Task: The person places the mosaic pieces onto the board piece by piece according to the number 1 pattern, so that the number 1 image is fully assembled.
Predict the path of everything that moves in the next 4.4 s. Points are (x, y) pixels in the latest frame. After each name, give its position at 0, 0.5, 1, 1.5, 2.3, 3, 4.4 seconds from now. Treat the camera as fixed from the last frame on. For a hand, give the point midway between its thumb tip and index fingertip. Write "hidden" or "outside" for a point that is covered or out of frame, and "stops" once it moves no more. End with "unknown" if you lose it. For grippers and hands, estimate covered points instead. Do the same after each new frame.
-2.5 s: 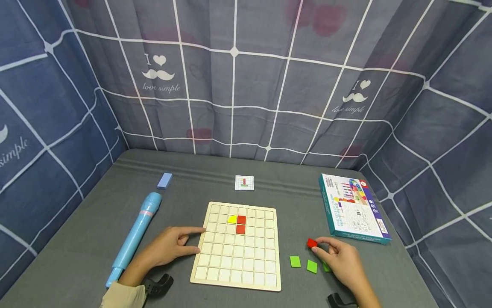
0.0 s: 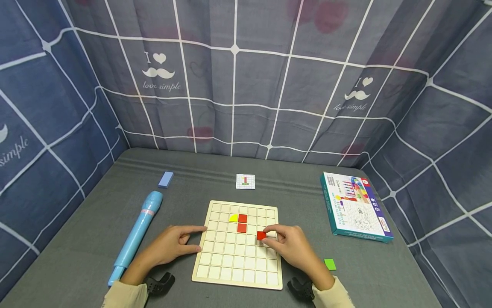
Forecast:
red square mosaic tile: (261, 235) (252, 235) (245, 236) (243, 236) stops
right hand: (260, 240) (250, 240) (244, 240) (242, 240) (241, 241) (251, 243) (296, 263)

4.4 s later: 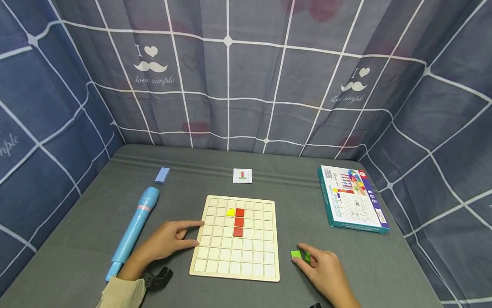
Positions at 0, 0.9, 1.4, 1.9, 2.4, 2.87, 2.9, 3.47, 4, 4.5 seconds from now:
green square mosaic tile: (296, 254) (295, 255) (290, 248) (280, 239) (266, 234) (251, 233) (250, 233) (237, 241) (227, 242) (226, 242)
right hand: (293, 256) (294, 261) (288, 254) (278, 244) (265, 240) (250, 239) (248, 240) (235, 246) (225, 248) (224, 248)

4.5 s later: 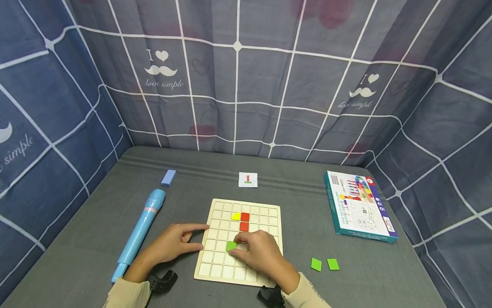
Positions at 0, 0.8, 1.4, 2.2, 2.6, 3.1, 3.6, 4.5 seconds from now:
right hand: (229, 251) (228, 251) (230, 251) (244, 244) (256, 244) (292, 253) (312, 265) (317, 270)

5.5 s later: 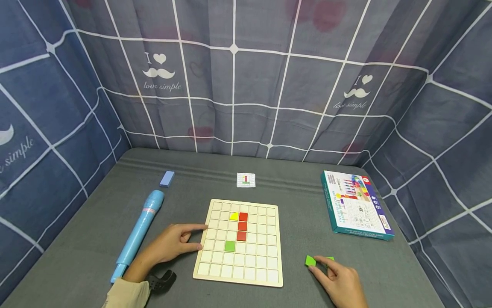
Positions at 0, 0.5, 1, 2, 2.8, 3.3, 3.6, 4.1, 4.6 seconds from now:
green square mosaic tile: (310, 261) (306, 259) (296, 255) (271, 253) (254, 253) (245, 248) (242, 247) stops
right hand: (310, 267) (305, 266) (295, 260) (269, 259) (252, 258) (243, 253) (240, 251) stops

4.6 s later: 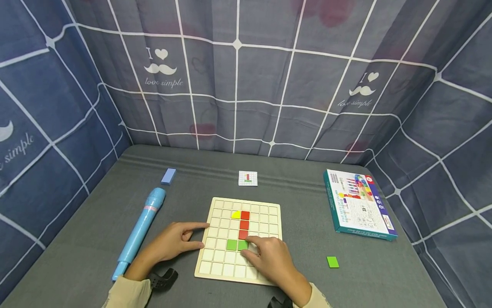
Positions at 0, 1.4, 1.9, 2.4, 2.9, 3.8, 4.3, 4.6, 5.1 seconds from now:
right hand: (241, 249) (246, 246) (262, 245) (279, 254) (302, 259) (330, 264) stops

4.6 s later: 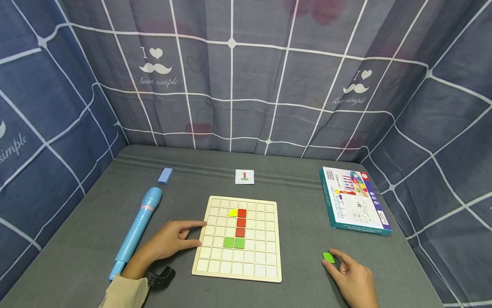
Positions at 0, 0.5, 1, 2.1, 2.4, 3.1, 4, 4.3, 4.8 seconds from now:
green square mosaic tile: (328, 258) (327, 258) (327, 260) (308, 251) (301, 249) (278, 250) (255, 249) (249, 246) (249, 244)
right hand: (326, 259) (324, 261) (320, 261) (307, 257) (298, 255) (275, 255) (251, 255) (245, 251) (245, 249)

